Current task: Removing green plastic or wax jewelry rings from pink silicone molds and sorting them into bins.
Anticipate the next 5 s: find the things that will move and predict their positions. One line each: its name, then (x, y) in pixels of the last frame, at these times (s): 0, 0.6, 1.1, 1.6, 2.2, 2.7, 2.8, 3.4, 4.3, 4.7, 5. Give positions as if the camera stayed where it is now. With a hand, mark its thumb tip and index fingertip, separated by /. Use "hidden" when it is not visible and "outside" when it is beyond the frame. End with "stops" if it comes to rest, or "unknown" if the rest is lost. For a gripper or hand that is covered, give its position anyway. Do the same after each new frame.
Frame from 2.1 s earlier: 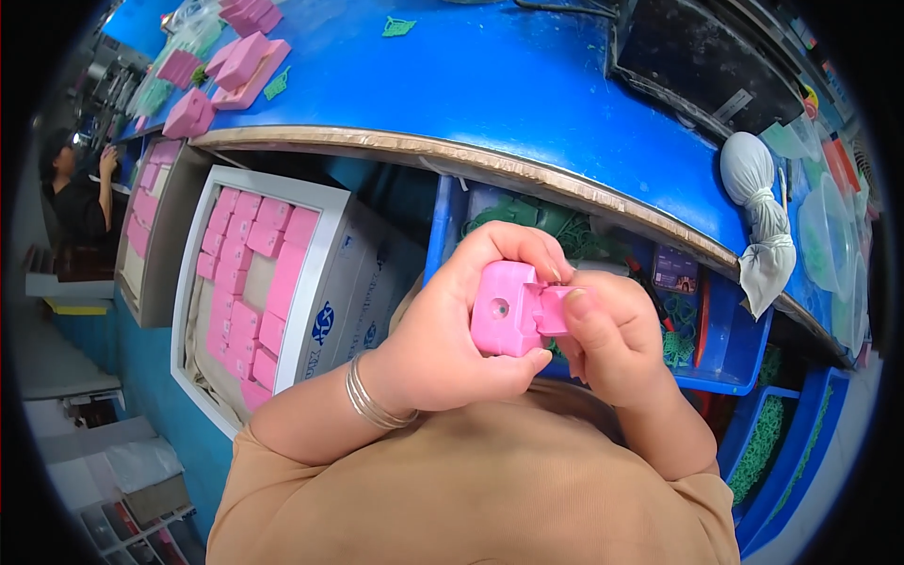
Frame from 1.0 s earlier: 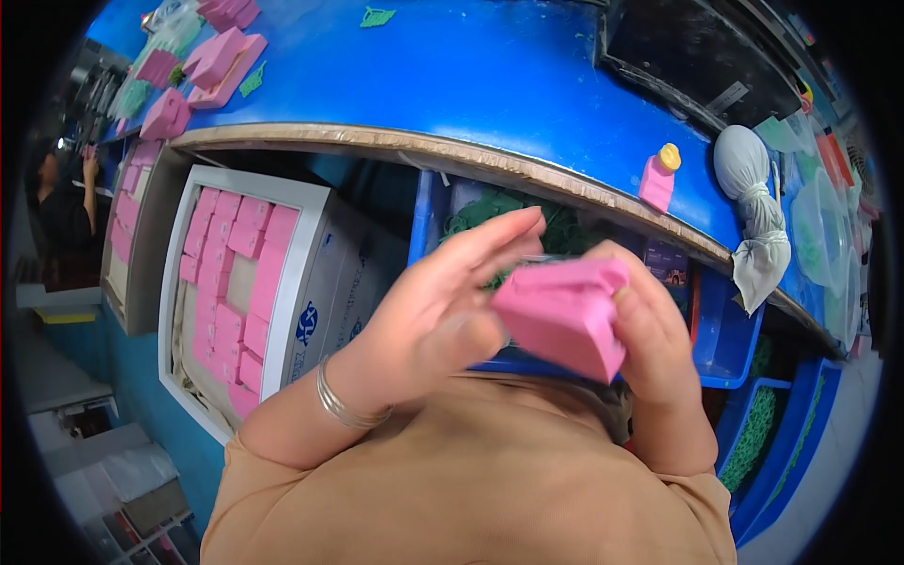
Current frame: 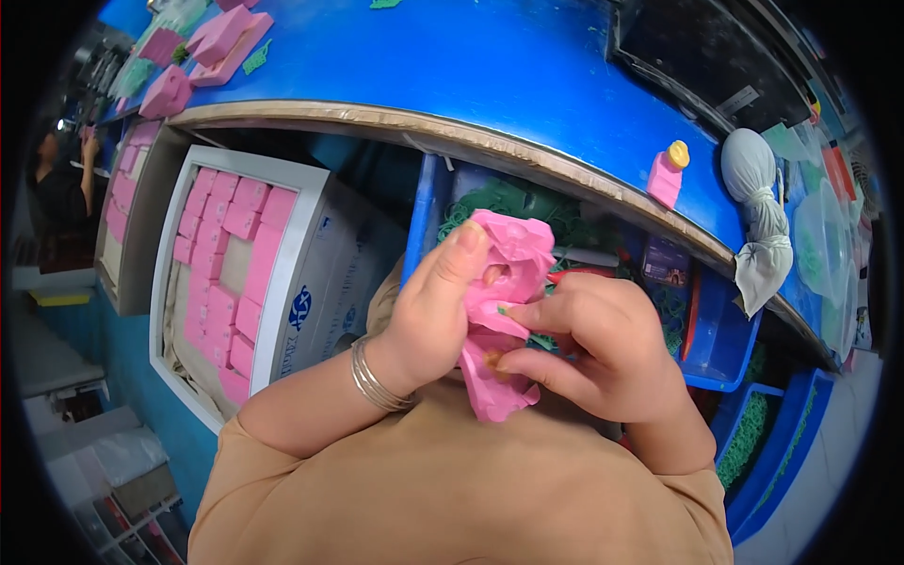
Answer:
pink silicone mold marked #9: (503, 311) (497, 300) (528, 296) (516, 290) (513, 288) (489, 193) (490, 78) (522, 62) stops
green wax ring: (506, 309) (509, 283) hidden hidden (524, 296) (626, 235) (618, 214) (564, 239) (560, 276) (568, 280) (569, 278)
left hand: (455, 216)/(531, 250) (459, 198)/(539, 245) (552, 314)/(540, 251) (530, 247)/(545, 241) (525, 240)/(537, 233) (536, 192)/(498, 124) (506, 106)/(477, 46) (554, 278)/(563, 244) (562, 307)/(559, 289) (569, 313)/(567, 298) (571, 311)/(570, 301)
right hand: (517, 357)/(533, 328) (559, 279)/(556, 274) (526, 315)/(543, 304) (536, 297)/(539, 281) (542, 308)/(552, 286) (640, 257)/(629, 238) (649, 250)/(620, 215) (596, 272)/(587, 211) (582, 295)/(575, 277) (585, 297)/(581, 282) (585, 296)/(585, 284)

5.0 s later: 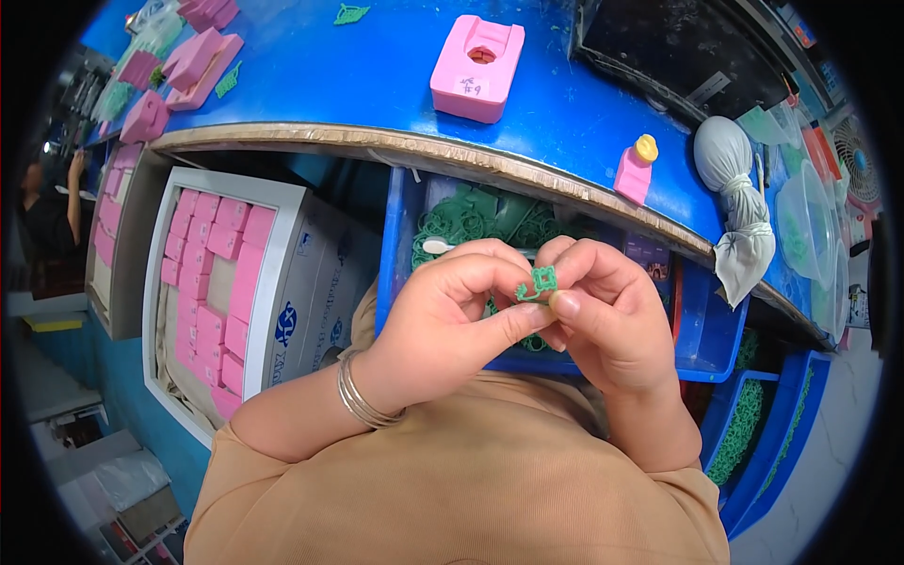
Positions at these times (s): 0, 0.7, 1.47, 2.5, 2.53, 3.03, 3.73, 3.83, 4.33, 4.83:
green wax ring: (538, 282) (533, 286) (537, 286) (536, 279) (537, 279) (544, 293) (546, 300) (542, 300) (550, 297) (551, 302)
left hand: (543, 315)/(541, 304) (535, 313)/(541, 299) (538, 315)/(541, 303) (529, 309)/(531, 297) (527, 307)/(527, 294) (528, 317)/(543, 270) (526, 314)/(542, 282) (520, 302)/(526, 287) (531, 330)/(540, 287) (532, 328)/(540, 297)

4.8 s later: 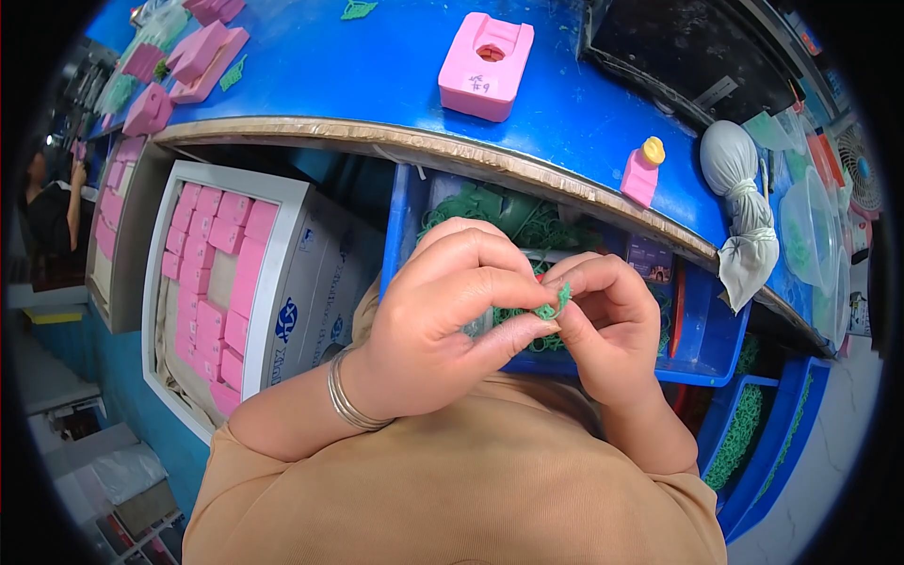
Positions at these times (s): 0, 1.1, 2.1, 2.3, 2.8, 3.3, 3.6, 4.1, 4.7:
pink silicone mold marked #9: (484, 66) (484, 66) (484, 66) (484, 66) (484, 66) (482, 67) (573, 189) (462, 234) (481, 273)
green wax ring: (555, 302) (553, 304) (574, 278) (814, 211) (815, 129) hidden hidden hidden hidden
left hand: (535, 329)/(545, 297) (533, 328)/(544, 305) (530, 319)/(519, 326) (506, 308)/(494, 320) (495, 314)/(486, 312) (490, 113)/(440, 44) (574, 245)/(568, 137) (411, 136)/(503, 166) (466, 190)/(539, 217)

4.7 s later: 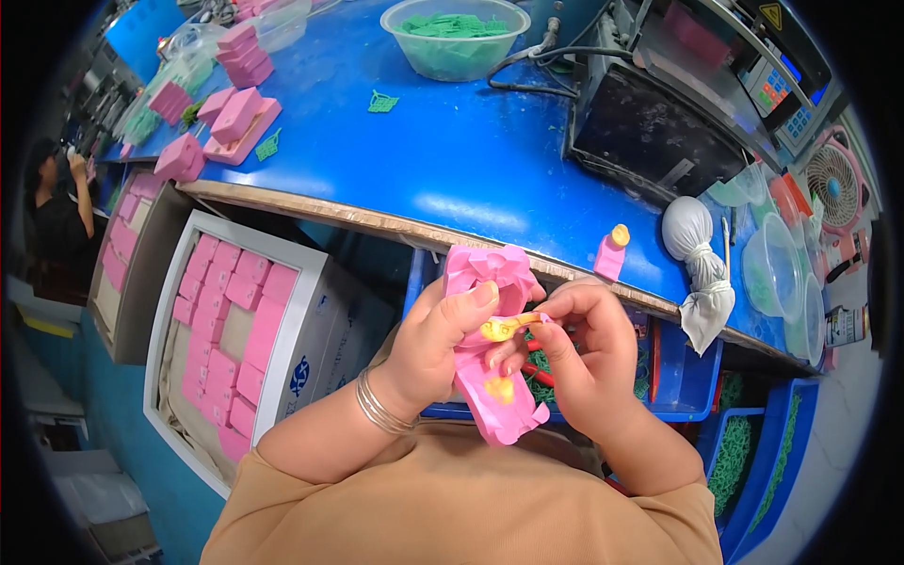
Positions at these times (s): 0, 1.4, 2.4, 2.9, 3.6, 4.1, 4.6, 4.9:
pink silicone mold marked #9: (493, 339) (477, 321) (503, 334) (517, 352) (517, 365) (536, 394) (544, 359) (545, 361)
pink mold plug with yellow tip: (612, 253) (612, 253) (612, 253) (598, 253) (534, 341) hidden hidden hidden
left hand: (484, 280)/(534, 296) (447, 286)/(507, 290) (529, 329)/(528, 286) (508, 350)/(529, 292) (499, 343)/(516, 314) (538, 404)/(527, 372) (524, 348)/(517, 322) (533, 359)/(526, 328)
right hand: (533, 329)/(544, 314) (700, 269)/(736, 258) (689, 288)/(703, 279) (604, 264)/(623, 248) (524, 385)/(535, 335) (551, 288)/(542, 325) (543, 352)/(552, 321) (542, 359)/(549, 312)

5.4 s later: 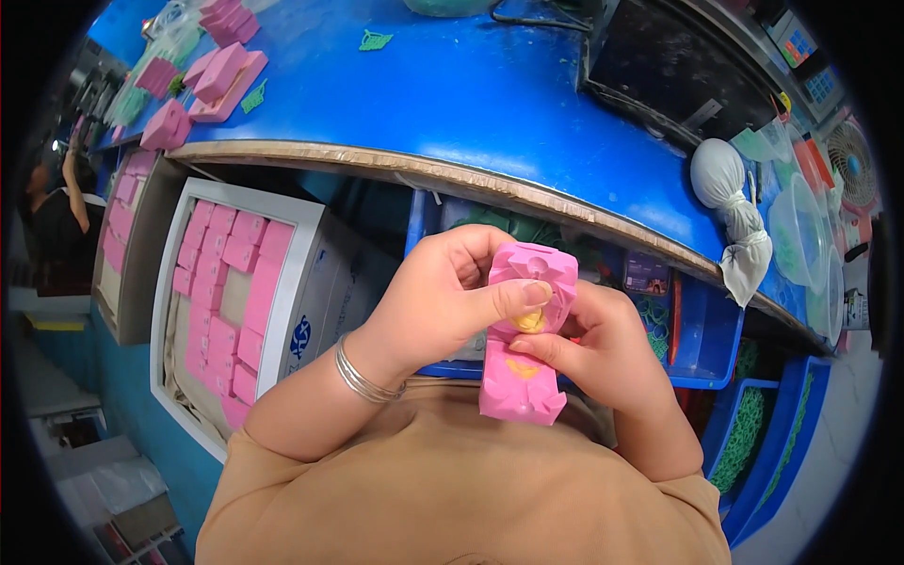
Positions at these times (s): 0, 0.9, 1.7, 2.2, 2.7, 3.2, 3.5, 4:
pink silicone mold marked #9: (527, 332) (533, 275) (554, 224) (429, 139) (574, 176) (576, 230) (596, 261) (776, 72)
clear plastic plate: (713, 19) (713, 19) (713, 19) (717, 72) (530, 284) (571, 242) (580, 250) (745, 188)
pink silicone mold block: outside outside outside (743, 10) (643, 17) (478, 77) stops
left hand: (534, 296)/(530, 259) (522, 279)/(543, 212) (559, 262)/(564, 170) (432, 196)/(433, 84) (566, 250)/(564, 80) (536, 300)/(566, 233) (551, 324)/(580, 292) outside
right hand: (514, 343)/(519, 318) (573, 297)/(597, 242) (643, 244)/(623, 189) (794, 182)/(738, 138) (616, 345)/(547, 272) (554, 372)/(522, 302) (557, 373)/(525, 326) (825, 336)/(765, 204)

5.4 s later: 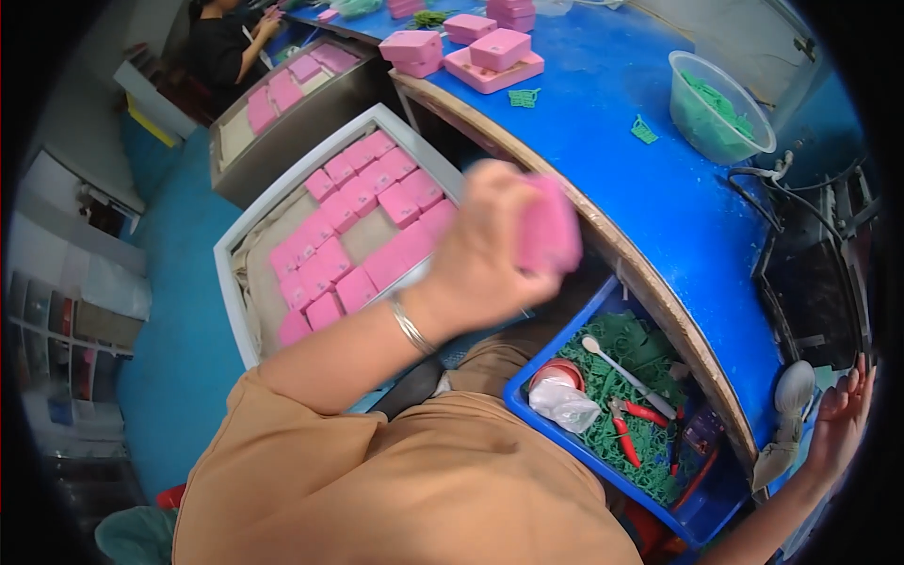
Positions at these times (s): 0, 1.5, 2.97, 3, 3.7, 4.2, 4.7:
small pink silicone mold: hidden (584, 368) (610, 406) (614, 423) (613, 430) (597, 425) (601, 405)
left hand: (538, 256)/(532, 190) (568, 390)/(597, 339) (605, 434)/(640, 368) (600, 446)/(648, 385) (615, 414)/(636, 399) (615, 357)/(632, 395) (610, 333)/(630, 382)

